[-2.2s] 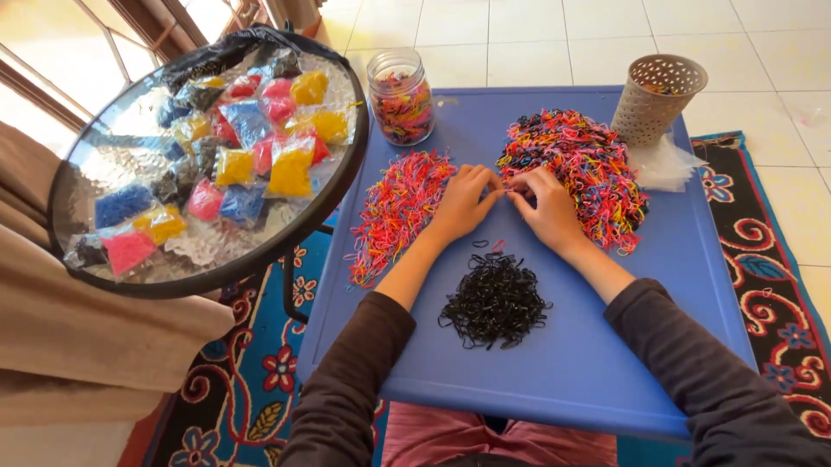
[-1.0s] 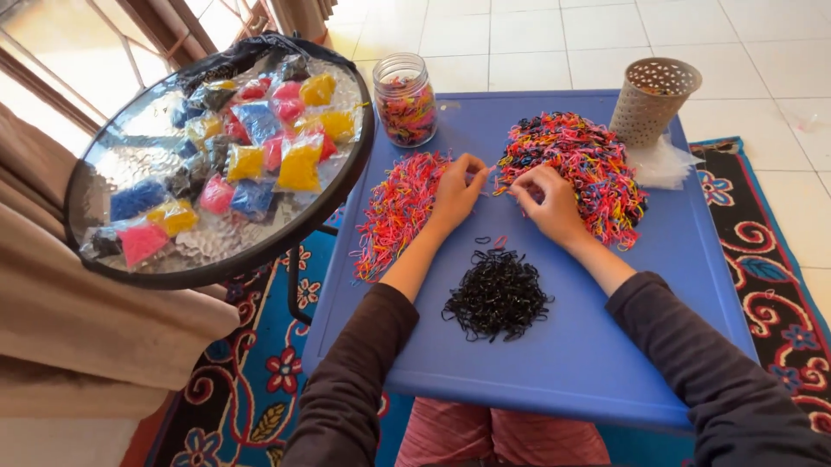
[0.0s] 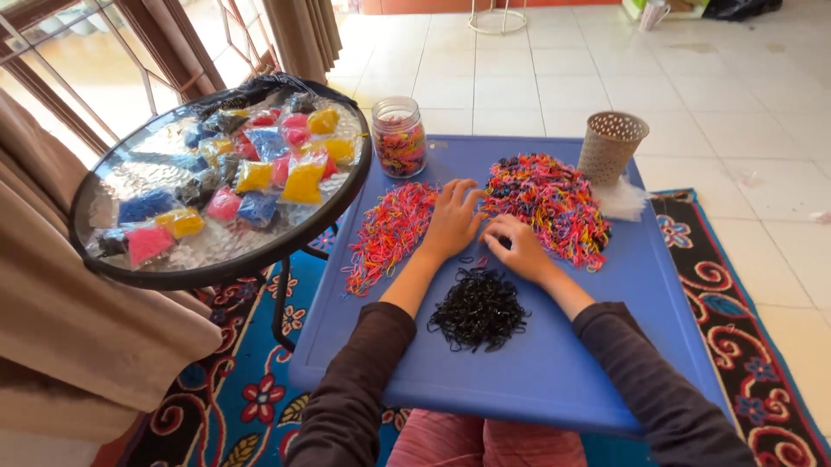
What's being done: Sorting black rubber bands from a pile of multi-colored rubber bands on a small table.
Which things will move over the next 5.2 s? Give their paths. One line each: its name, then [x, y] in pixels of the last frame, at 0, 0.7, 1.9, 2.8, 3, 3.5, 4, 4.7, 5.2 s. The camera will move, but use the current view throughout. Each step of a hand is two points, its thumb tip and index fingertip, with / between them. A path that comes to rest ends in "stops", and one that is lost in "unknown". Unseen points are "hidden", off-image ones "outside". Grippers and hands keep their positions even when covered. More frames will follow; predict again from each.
left hand: [484, 215]/[485, 194] [476, 212]/[482, 194] [506, 240]/[507, 190] [453, 229]/[462, 209] [455, 227]/[464, 218] [468, 239]/[474, 226] [452, 222]/[457, 212] [462, 235]/[466, 223] [486, 237]/[483, 207]
right hand: [483, 237]/[483, 238] [522, 214]/[527, 200] [532, 216]/[530, 199] [484, 241]/[475, 233] [502, 229]/[492, 220] [482, 244]/[482, 237] [477, 249]/[480, 245] [476, 228]/[479, 227] [512, 219]/[512, 212]

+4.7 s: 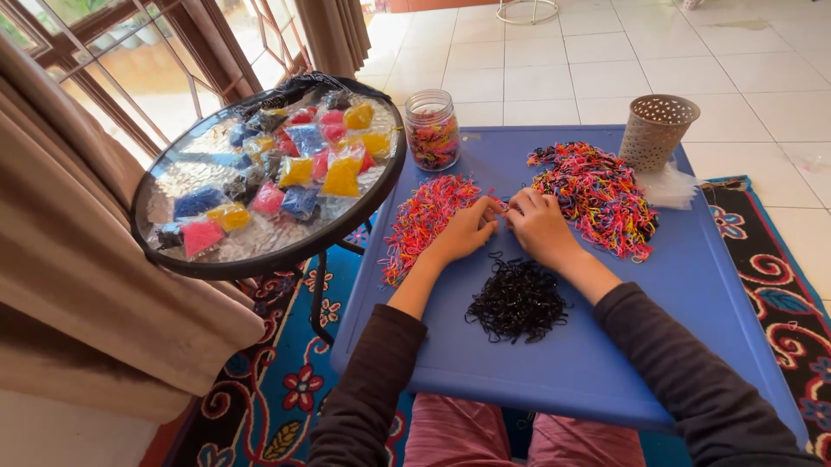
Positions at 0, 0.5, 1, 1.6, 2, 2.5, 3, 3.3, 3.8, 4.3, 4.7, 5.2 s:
left hand: [496, 226]/[501, 214] [522, 227]/[519, 197] [515, 224]/[520, 213] [512, 224]/[524, 200] [511, 223]/[521, 200] [522, 224]/[523, 202] [523, 226]/[527, 200] [523, 227]/[526, 201] [517, 224]/[520, 215] stops
right hand: [511, 219]/[514, 218] [550, 209]/[550, 202] [535, 215]/[533, 205] [525, 216]/[525, 212] [530, 211]/[531, 208] [550, 210]/[544, 208] [534, 214]/[535, 200] [535, 215]/[535, 210] [540, 211]/[541, 206] [532, 214]/[533, 211] [536, 214]/[536, 209] [546, 205]/[548, 199]

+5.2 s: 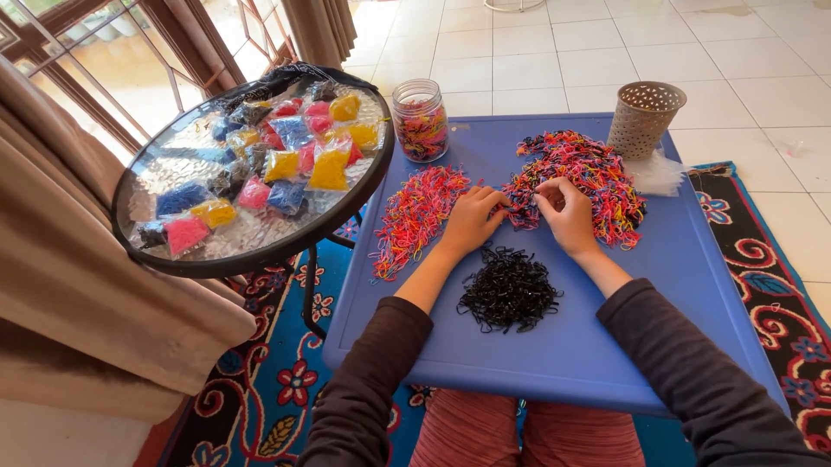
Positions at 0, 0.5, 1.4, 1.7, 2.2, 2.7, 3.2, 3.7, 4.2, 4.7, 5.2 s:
left hand: [504, 212]/[507, 205] [517, 215]/[516, 197] [511, 218]/[515, 202] [523, 223]/[522, 199] [511, 213]/[505, 212] [504, 204]/[500, 203] [511, 212]/[509, 205] [508, 209]/[510, 191] [506, 214]/[512, 196] [509, 217]/[515, 191] [496, 210]/[503, 200]
right hand: [535, 196]/[537, 190] [524, 202]/[520, 192] [531, 208]/[526, 202] [524, 205]/[521, 199] [526, 202]/[524, 196] [526, 204]/[523, 198] [518, 212]/[515, 205] [521, 211]/[517, 204] [519, 211]/[519, 207] [515, 213]/[516, 208] [514, 214]/[512, 216]

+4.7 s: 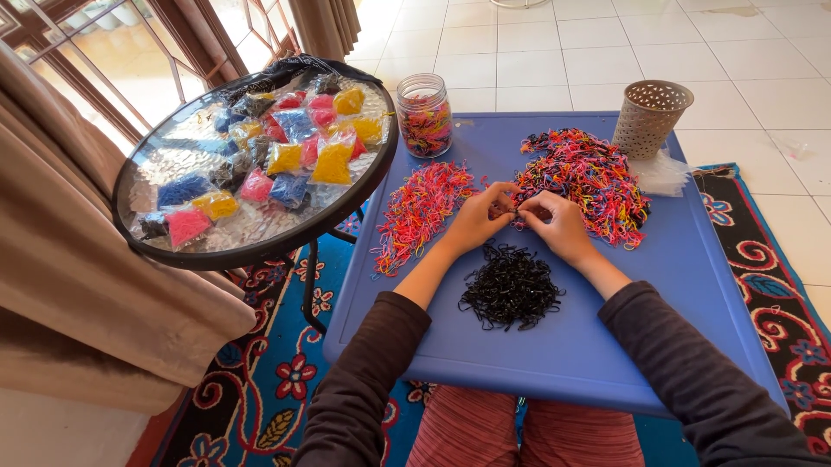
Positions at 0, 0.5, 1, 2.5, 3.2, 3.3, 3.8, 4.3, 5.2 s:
left hand: [513, 216]/[520, 190] [499, 208]/[507, 198] [501, 213]/[501, 208] [508, 213]/[509, 206] [501, 216]/[492, 206] [502, 222]/[496, 214] [502, 219]/[499, 214] [494, 214]/[490, 206] [502, 216]/[499, 211]
right hand: [519, 212]/[519, 207] [518, 213]/[516, 214] [526, 213]/[524, 209] [517, 210]/[515, 205] [511, 227]/[509, 221] [511, 222]/[512, 218] [509, 215]/[511, 207] [505, 247]/[508, 253] [506, 208]/[509, 196]

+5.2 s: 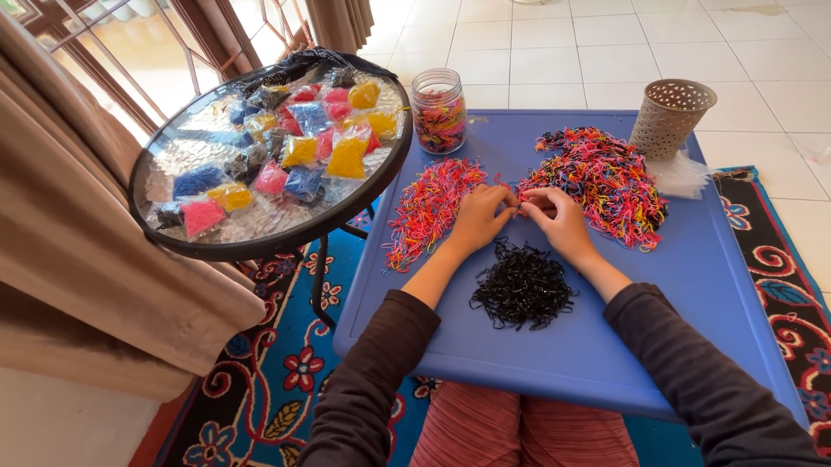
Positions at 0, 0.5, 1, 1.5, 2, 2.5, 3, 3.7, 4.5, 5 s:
left hand: [515, 212]/[512, 207] [507, 207]/[513, 191] [508, 204]/[505, 199] [521, 205]/[518, 201] [527, 215]/[521, 210] [522, 205]/[518, 202] [524, 207]/[521, 205] [516, 203]/[515, 199] [554, 219]/[538, 211] [568, 241]/[567, 233]
right hand: [520, 205]/[523, 192] [541, 196]/[542, 194] [534, 200]/[536, 191] [525, 208]/[525, 203] [541, 195]/[541, 193] [531, 201]/[532, 196] [529, 203]/[529, 198] [544, 193]/[544, 188] [568, 163]/[569, 159] [562, 151]/[565, 148]

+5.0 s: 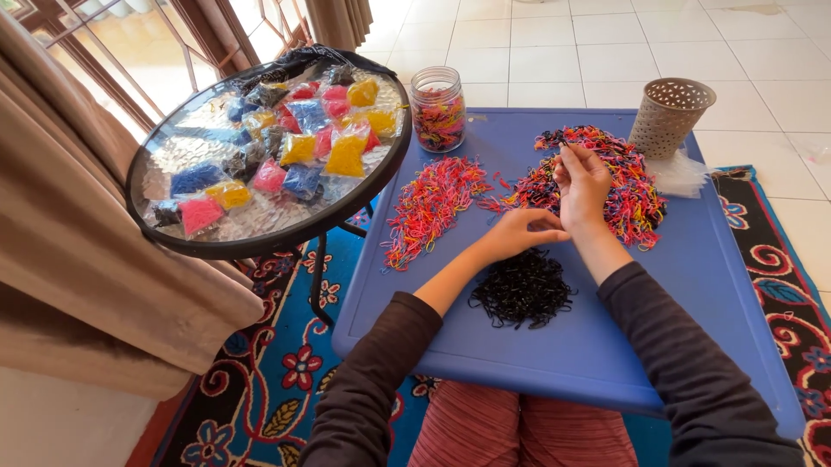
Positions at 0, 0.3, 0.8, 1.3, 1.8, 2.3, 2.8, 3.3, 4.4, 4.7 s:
left hand: [569, 239]/[567, 231] [568, 239]/[566, 227] [514, 207]/[518, 197] [491, 206]/[480, 201] [468, 195]/[468, 186] [529, 222]/[527, 204] [510, 203]/[507, 203] [470, 187]/[478, 176] [515, 214]/[510, 209] [519, 214]/[512, 211]
right hand: [563, 148]/[566, 146] [558, 148]/[560, 146] [527, 189]/[530, 187] [522, 217]/[523, 208] [533, 209]/[532, 205] [527, 211]/[526, 204] [532, 207]/[533, 202] [523, 219]/[514, 235] [539, 207]/[537, 198] [526, 217]/[522, 202]

